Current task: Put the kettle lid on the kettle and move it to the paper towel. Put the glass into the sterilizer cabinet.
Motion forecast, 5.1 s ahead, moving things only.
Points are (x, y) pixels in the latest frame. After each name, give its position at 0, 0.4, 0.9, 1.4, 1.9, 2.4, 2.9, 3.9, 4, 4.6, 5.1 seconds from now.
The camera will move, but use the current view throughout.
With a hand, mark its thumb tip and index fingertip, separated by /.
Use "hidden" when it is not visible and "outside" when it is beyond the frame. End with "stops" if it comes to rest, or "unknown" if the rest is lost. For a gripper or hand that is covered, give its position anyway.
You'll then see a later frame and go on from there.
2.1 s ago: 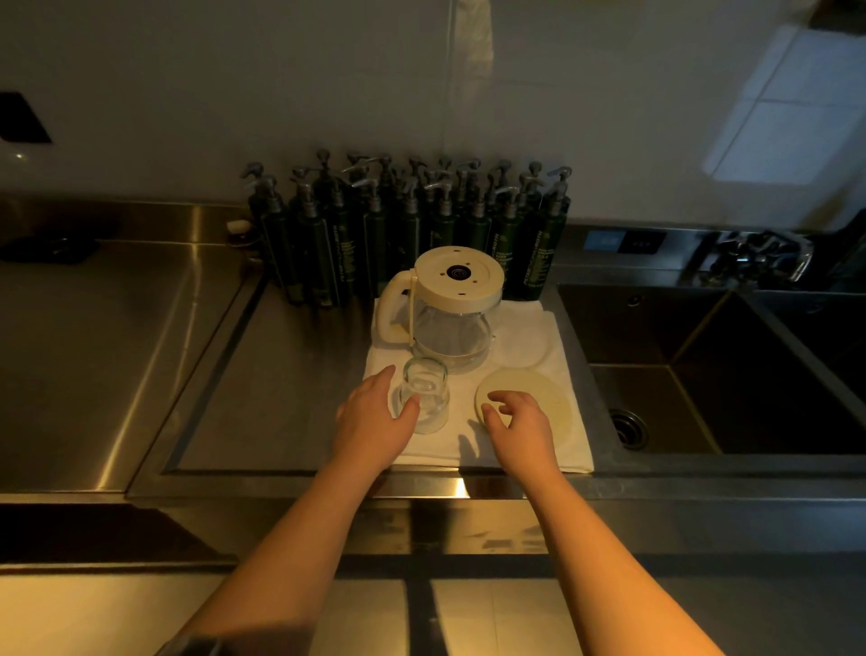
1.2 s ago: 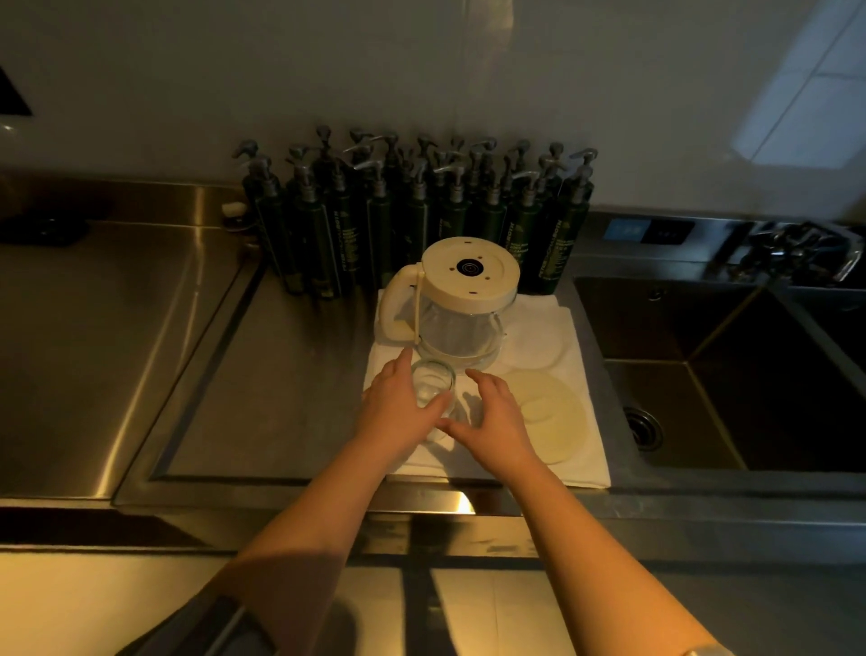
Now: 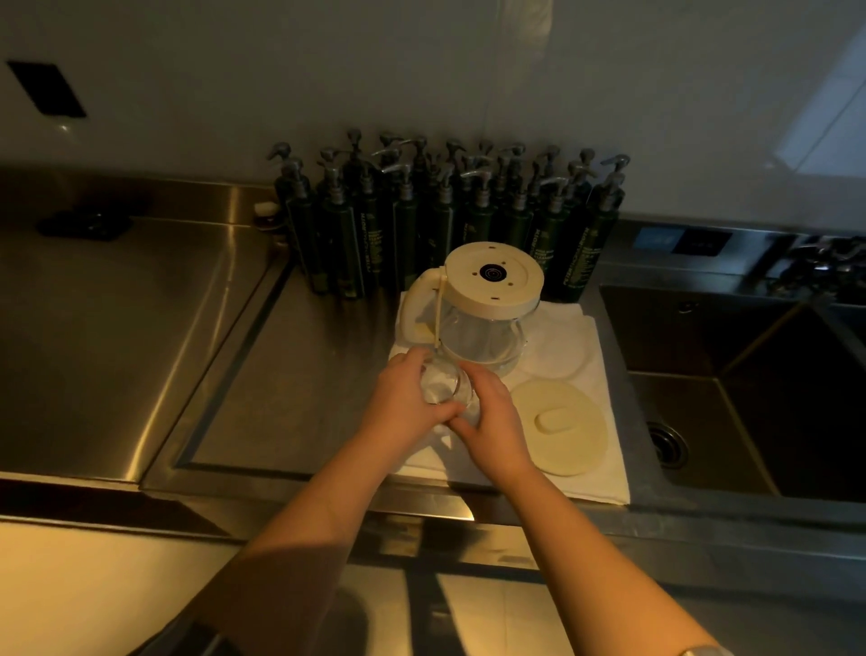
clear drinking glass: (445, 388) (459, 343) (440, 342) (233, 417) outside outside outside outside outside outside outside
left hand: (464, 405)/(437, 354) (467, 377)/(440, 316) (468, 397)/(406, 287) (277, 456)/(195, 392) outside outside outside outside unknown
right hand: (434, 411)/(450, 363) (488, 349)/(478, 356) (448, 338)/(451, 327) (231, 446)/(250, 380) outside outside outside outside unknown

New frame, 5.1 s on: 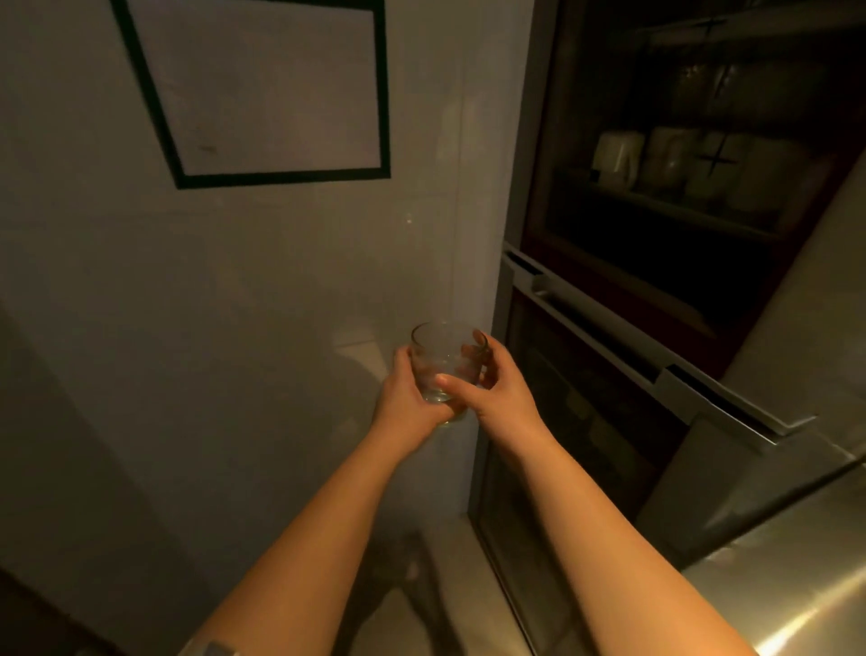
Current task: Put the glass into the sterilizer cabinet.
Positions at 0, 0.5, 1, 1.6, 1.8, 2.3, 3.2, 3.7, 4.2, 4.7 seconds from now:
clear drinking glass: (448, 364) (476, 317) (479, 288) (457, 283) (443, 283) (381, 329) (200, 604) outside hidden hidden
red-framed glass sterilizer door: (683, 156) (683, 156) (683, 156) (641, 154) (623, 155) (587, 163) (556, 187) (617, 210) (671, 224) (664, 223)
left hand: (473, 404)/(430, 350) (491, 344)/(465, 305) (486, 312)/(472, 277) (466, 307)/(450, 274) (457, 308)/(438, 274) (410, 355)/(372, 319) (272, 642)/(170, 583) outside unknown
right hand: (435, 379)/(469, 330) (562, 299)/(552, 309) (605, 291)/(594, 311) (605, 288)/(596, 310) (591, 297)/(578, 313) (559, 321)/(536, 333) (561, 424)/(525, 421) (636, 528)/(582, 513) (725, 615)/(636, 592) (737, 623)/(655, 626)

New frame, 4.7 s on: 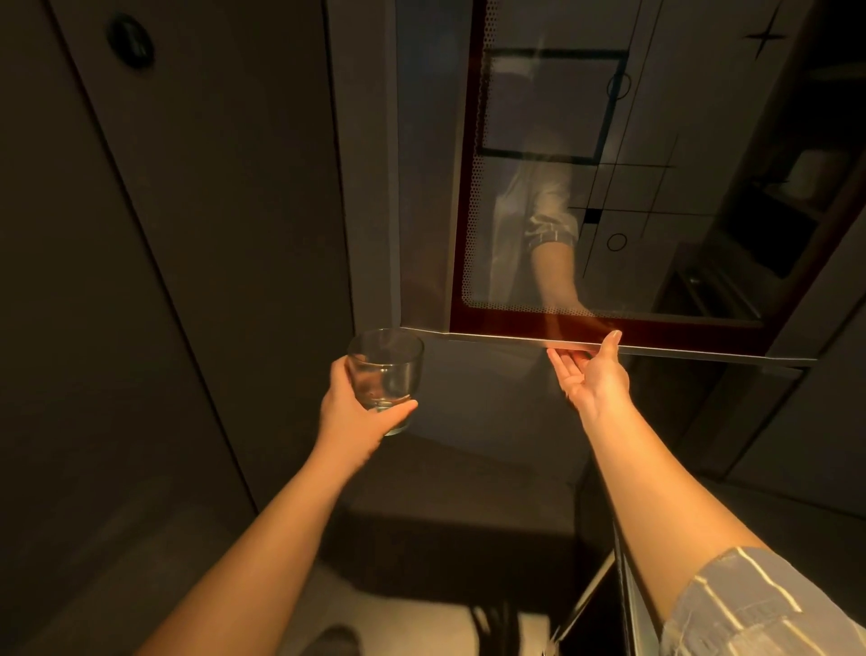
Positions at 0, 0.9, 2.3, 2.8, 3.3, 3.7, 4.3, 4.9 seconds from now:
clear drinking glass: (386, 376) (350, 383) (305, 276) (376, 264) (435, 264) (494, 272) (568, 296) (601, 274)
red-framed glass sterilizer door: (636, 160) outside stops
left hand: (415, 403)/(362, 352) (386, 414)/(324, 363) (318, 300)/(304, 265) (384, 281)/(373, 256) (441, 288)/(436, 262) (491, 294)/(497, 266) (554, 319)/(575, 289) (580, 295)/(611, 269)
right hand: (606, 325)/(581, 337) (496, 337)/(457, 344) (303, 278)/(323, 260) (377, 268)/(391, 252) (428, 264)/(449, 253) (486, 273)/(513, 265) (555, 295)/(590, 298) (589, 272)/(620, 270)

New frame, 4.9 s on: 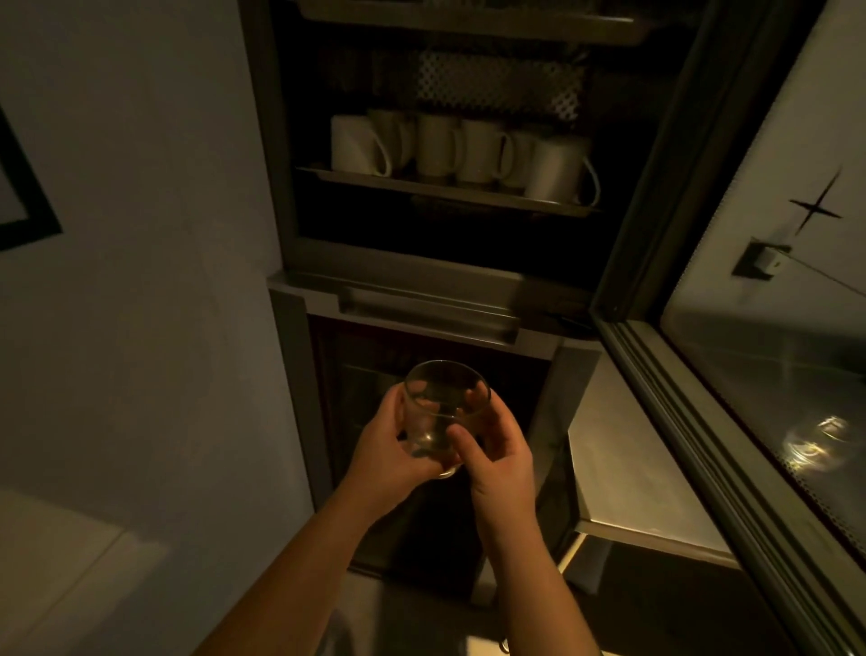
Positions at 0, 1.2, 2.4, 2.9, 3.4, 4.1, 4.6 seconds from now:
clear drinking glass: (445, 411) (440, 189) (441, 156) (432, 147) stops
left hand: (455, 465)/(436, 391) (444, 215)/(428, 163) (411, 174)/(404, 114) (413, 157)/(401, 105) (413, 164)/(405, 118) (422, 186)/(413, 133) (418, 193)/(412, 146)
right hand: (446, 429)/(476, 384) (462, 200)/(426, 200) (415, 157)/(437, 109) (410, 146)/(425, 107) (411, 140)/(429, 122) (417, 166)/(425, 142) (407, 164)/(416, 148)

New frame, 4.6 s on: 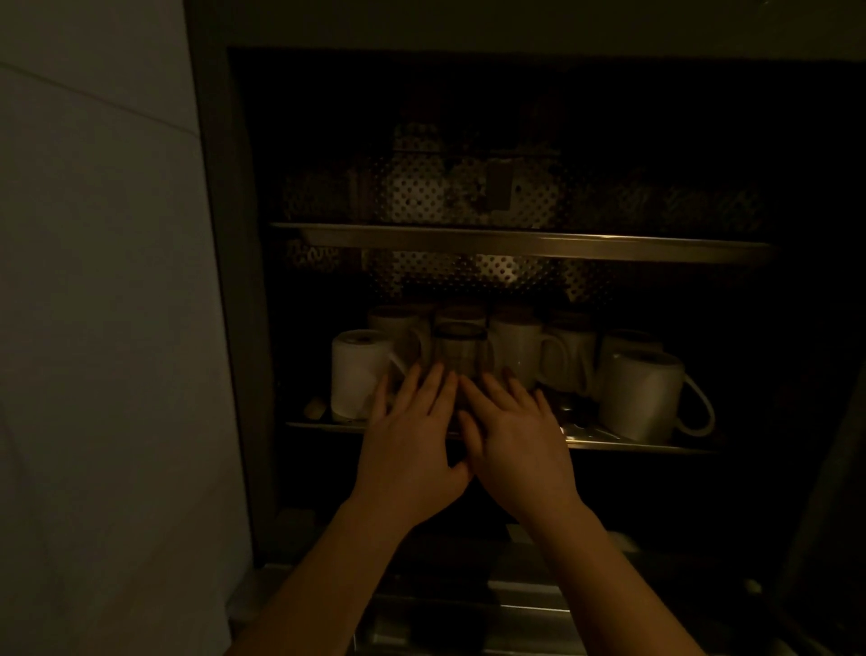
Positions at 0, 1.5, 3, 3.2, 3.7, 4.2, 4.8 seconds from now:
left hand: (478, 443)/(453, 370) (451, 640)/(363, 522) unknown
right hand: (464, 411)/(459, 372) (450, 566)/(448, 493) unknown

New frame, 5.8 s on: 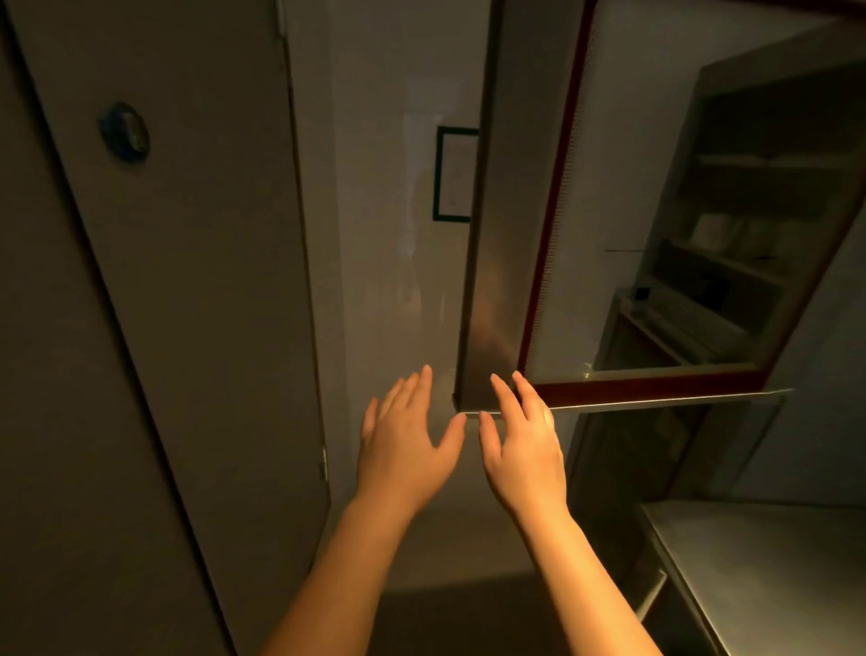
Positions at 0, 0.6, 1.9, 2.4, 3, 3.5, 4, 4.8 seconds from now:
red-framed glass sterilizer door: (663, 196) (650, 208) (631, 228) (674, 222) (704, 219) (720, 220) (713, 218) (716, 206)
left hand: (457, 408)/(424, 358) (513, 373)/(476, 322) (514, 279)/(505, 249) (558, 266)/(555, 240) (593, 270)/(593, 245) (614, 283)/(620, 258) (620, 279)/(627, 260) (635, 288)/(654, 273)
right hand: (483, 413)/(495, 375) (513, 396)/(532, 342) (514, 309)/(525, 276) (556, 301)/(569, 269) (591, 295)/(607, 273) (611, 298)/(631, 284) (614, 294)/(638, 284) (643, 313)/(669, 293)

